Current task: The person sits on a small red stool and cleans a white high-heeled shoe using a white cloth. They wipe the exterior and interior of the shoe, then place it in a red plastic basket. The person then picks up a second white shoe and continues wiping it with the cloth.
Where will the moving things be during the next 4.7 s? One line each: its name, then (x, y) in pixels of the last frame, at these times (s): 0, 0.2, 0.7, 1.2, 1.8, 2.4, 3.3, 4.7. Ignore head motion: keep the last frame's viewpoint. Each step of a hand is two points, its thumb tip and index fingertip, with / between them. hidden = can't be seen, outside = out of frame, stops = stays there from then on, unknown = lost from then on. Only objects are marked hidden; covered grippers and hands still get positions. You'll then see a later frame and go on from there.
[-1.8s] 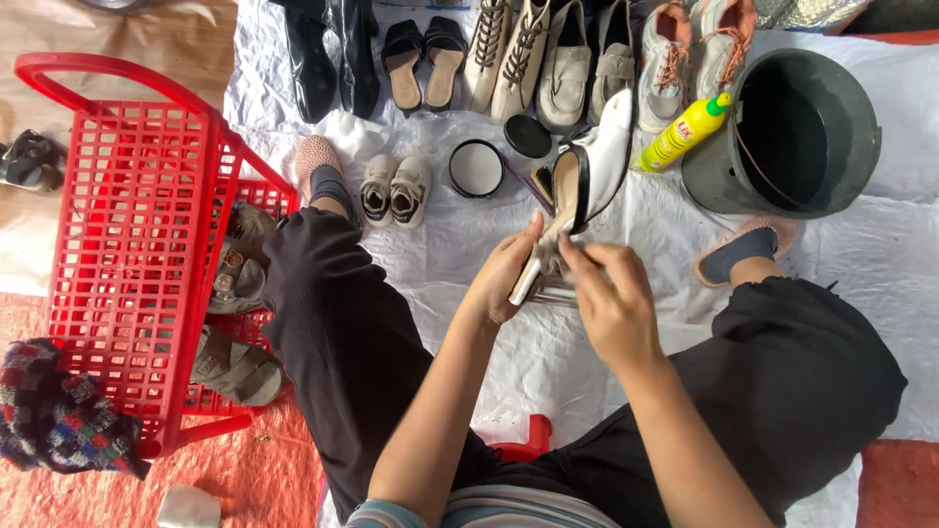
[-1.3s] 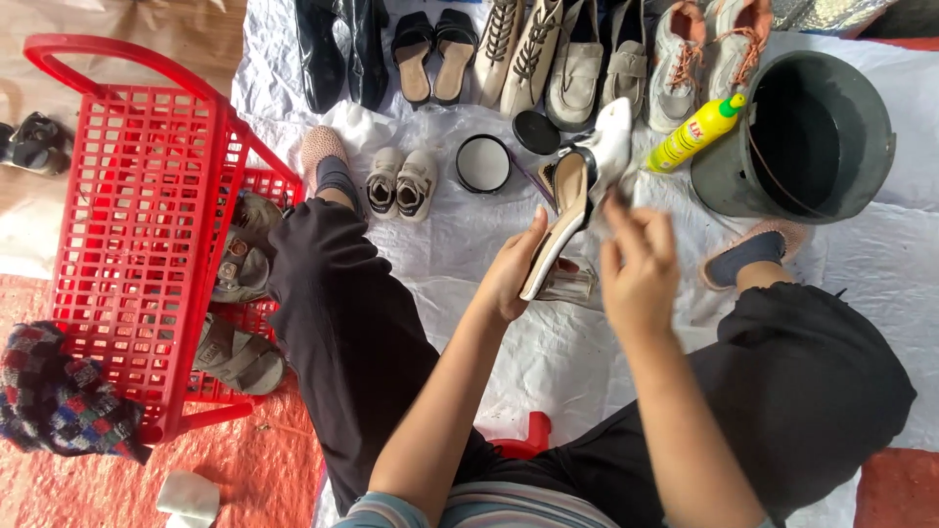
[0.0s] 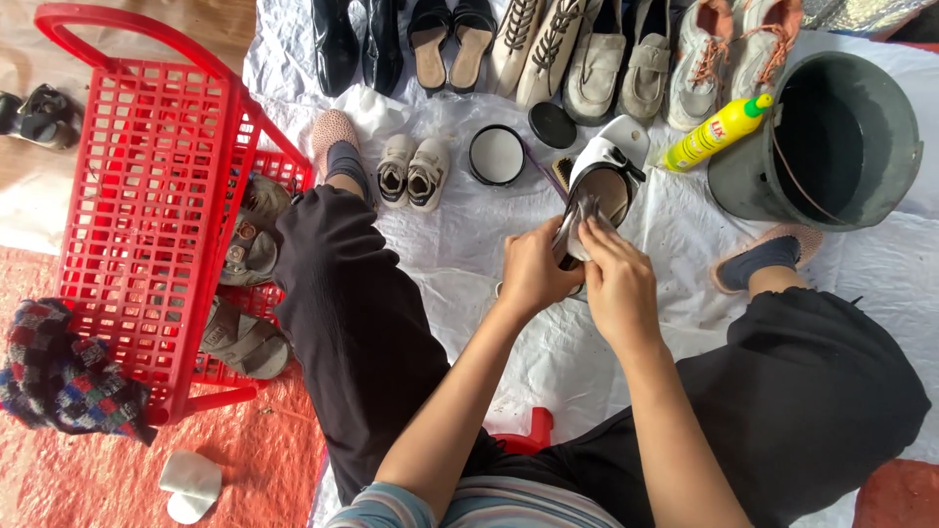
white high-heeled sandal with black bow: (602, 191) (610, 192) (604, 193) (605, 192) (606, 193) (606, 191) (571, 188) (579, 177)
crumpled white cloth: (581, 229) (586, 221) (572, 238) (580, 229) (603, 188) (625, 149) (597, 232) hidden
right hand: (588, 256)/(577, 224) (593, 227)/(591, 202) (583, 243)/(571, 212) (592, 235)/(588, 210) (597, 220)/(591, 200) (602, 200)/(592, 190) (600, 256)/(566, 236) (574, 200)/(570, 174)

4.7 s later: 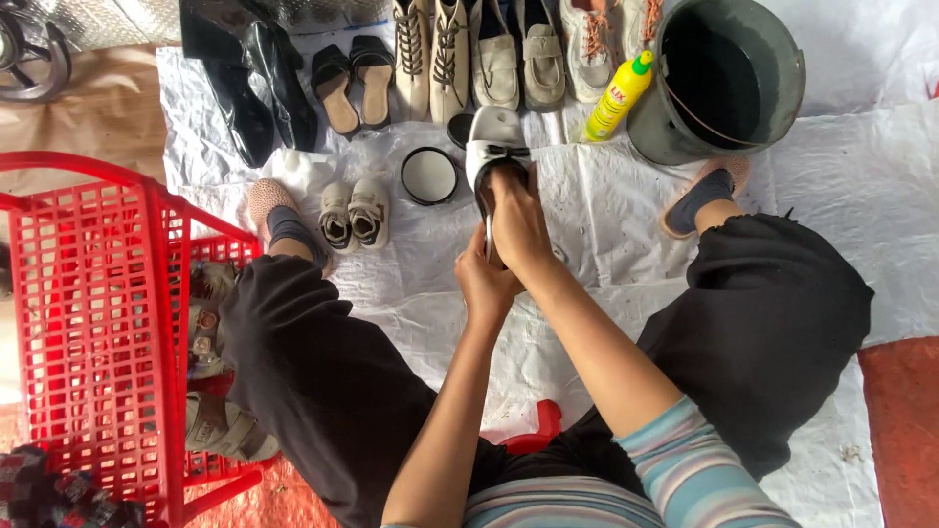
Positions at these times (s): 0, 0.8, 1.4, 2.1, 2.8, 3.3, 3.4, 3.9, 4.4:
white high-heeled sandal with black bow: (497, 173) (532, 193) (555, 218) (551, 216) (562, 209) (540, 177) (546, 182) (540, 192) (543, 175)
crumpled white cloth: hidden (578, 125) (595, 170) (627, 166) (609, 124) (664, 109) (615, 118) (549, 146) (513, 218)
left hand: (530, 249)/(486, 220) (529, 265)/(518, 226) (533, 287)/(531, 242) (527, 288)/(525, 239) (547, 281)/(541, 242) (532, 261)/(506, 208) (531, 263)/(511, 211) (517, 258)/(512, 210) (514, 254)/(503, 230)
right hand: (498, 195)/(487, 173) (605, 132)/(586, 126) (607, 170)/(582, 162) (651, 189)/(611, 190) (622, 133)/(603, 112) (678, 141)/(657, 127) (654, 131)/(625, 118) (555, 170)/(544, 154) (533, 215)/(521, 210)

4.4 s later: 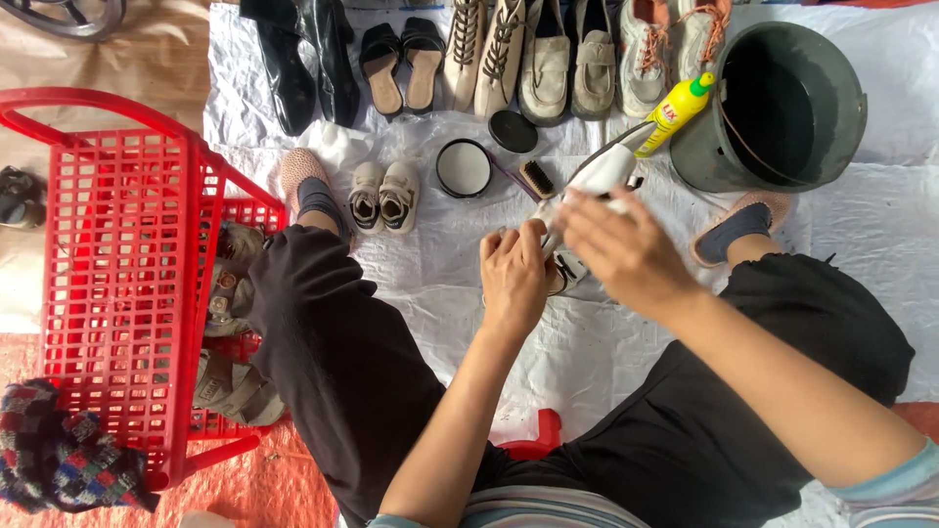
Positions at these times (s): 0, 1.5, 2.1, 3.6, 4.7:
white high-heeled sandal with black bow: (590, 188) (586, 193) (588, 193) (618, 235) (578, 192)
crumpled white cloth: (556, 227) (599, 152) (678, 226) (642, 178) (616, 175)
left hand: (547, 262)/(541, 238) (576, 278)/(529, 236) (580, 272)/(530, 241) (596, 301)/(552, 258) (589, 266)/(537, 239)
right hand: (577, 227)/(566, 220) (613, 181)/(601, 164) (701, 222)/(700, 235) (649, 200)/(633, 197) (606, 200)/(613, 201)

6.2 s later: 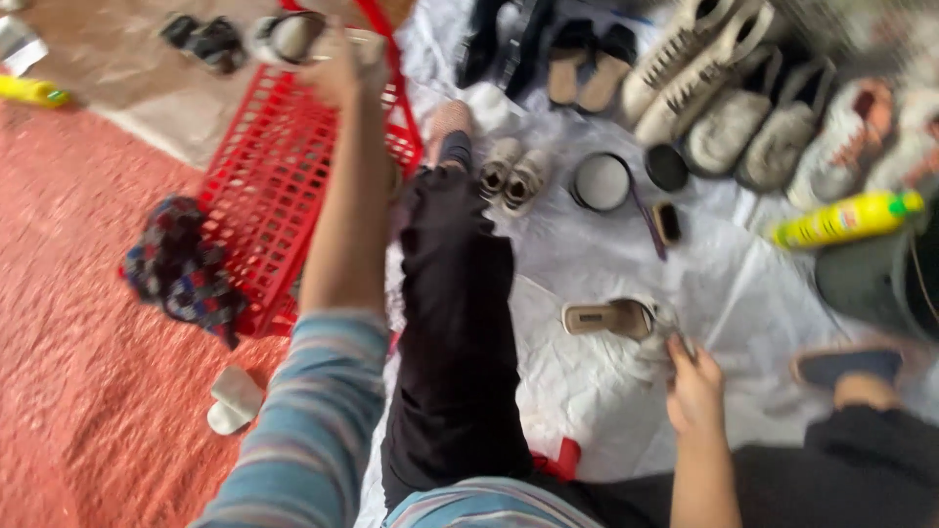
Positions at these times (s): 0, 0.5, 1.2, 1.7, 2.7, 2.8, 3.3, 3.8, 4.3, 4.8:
white high-heeled sandal with black bow: (311, 41) (468, 87) stops
crumpled white cloth: (657, 346) (651, 343) (675, 312) (654, 335) (637, 286) (631, 284) (606, 273) (614, 275) (672, 292) (697, 337)
left hand: (332, 21)/(312, 64) (667, 351)/(653, 315) (666, 335)/(672, 320) (648, 326)/(653, 325) (630, 290)/(631, 272) (622, 290)/(624, 268) (603, 291)/(601, 262) (612, 289)/(605, 264) (652, 313)/(645, 271) (592, 319)/(580, 295)
right hand: (671, 338)/(669, 330) (655, 332)/(650, 337) (672, 330)/(658, 334) (658, 326)/(660, 331) outside outside outside outside (748, 317)/(748, 317) (697, 333)/(702, 337)

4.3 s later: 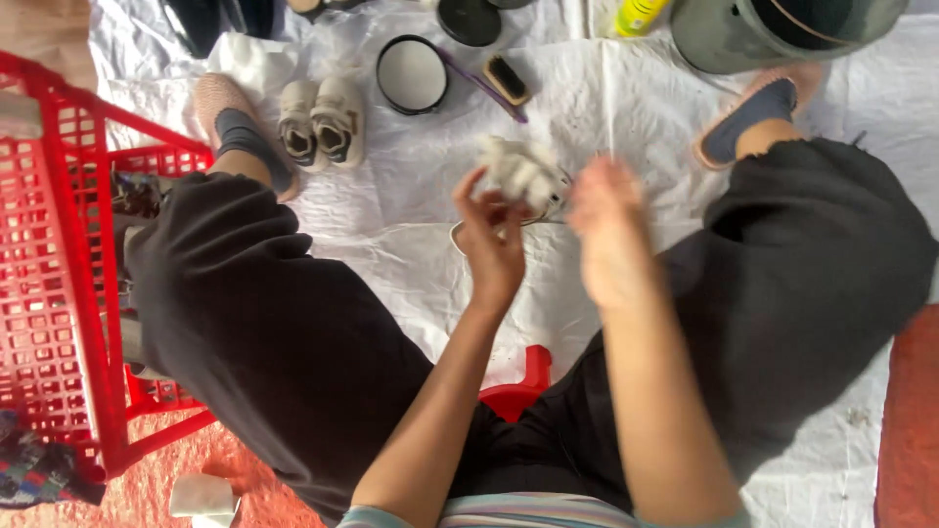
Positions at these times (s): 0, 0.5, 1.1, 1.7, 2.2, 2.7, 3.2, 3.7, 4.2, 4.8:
white high-heeled sandal with black bow: (514, 217) (515, 204) (526, 211) (501, 118) (501, 137) (522, 122) (534, 104) (526, 118) (521, 121) (508, 199)
crumpled white cloth: (519, 175) (593, 193) (614, 179) (686, 141) (671, 138) (589, 147) (536, 160) (642, 137) (639, 144) (627, 149)
left hand: (515, 207)/(479, 169) (496, 231)/(474, 214) (507, 207)/(497, 232) (446, 147)/(503, 159) (448, 152)/(495, 175) (470, 159)/(496, 177) (451, 165)/(512, 155) (503, 165)/(507, 166) (513, 169)/(515, 175) (494, 203)/(492, 225)
right hand: (594, 162)/(598, 160) (590, 190)/(598, 190) (616, 185)/(628, 171) (685, 150)/(730, 133) (671, 143)/(701, 124) (595, 155)/(599, 142) (550, 168)/(543, 152) (648, 138)/(656, 130) (639, 140)/(650, 132) (633, 152)/(641, 134)

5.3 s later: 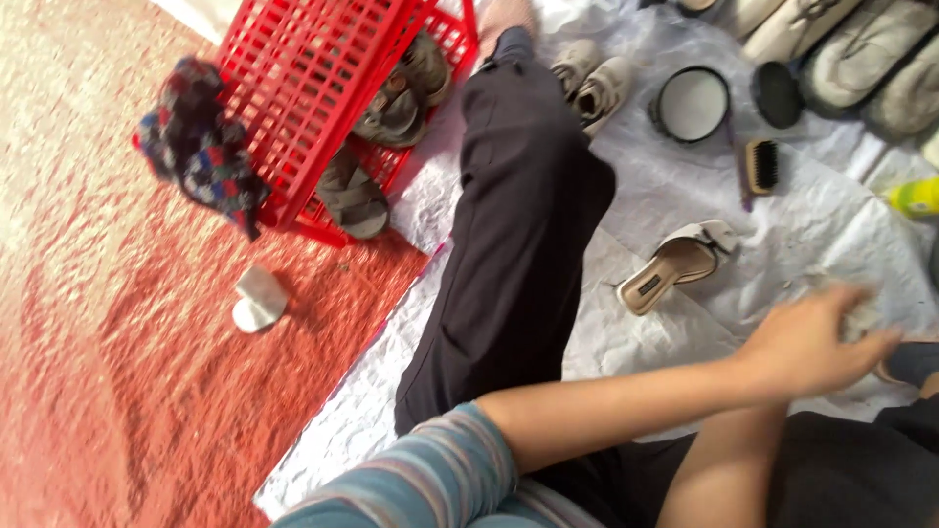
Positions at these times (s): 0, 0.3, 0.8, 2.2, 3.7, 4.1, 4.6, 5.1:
white high-heeled sandal with black bow: (679, 264) (679, 264) (679, 264) (662, 265) (831, 236) (837, 220) (810, 214) (840, 230)
crumpled white cloth: (848, 308) (829, 279) (821, 273) (830, 317) (933, 321) (784, 265) (756, 271) (777, 273)
left hand: (881, 330)/(855, 294) (857, 344)/(850, 314) (817, 345)/(793, 327) (644, 284)/(621, 280) (742, 253)/(739, 272) (752, 234)/(759, 269) (732, 228)/(758, 259) (741, 233)/(776, 258)
right hand: (866, 297)/(894, 294) (810, 266)/(834, 258) (787, 262)/(805, 251) (837, 319)/(848, 320) (931, 324)/outside (762, 282)/(781, 269) (753, 274)/(752, 272) (772, 292)/(786, 269)

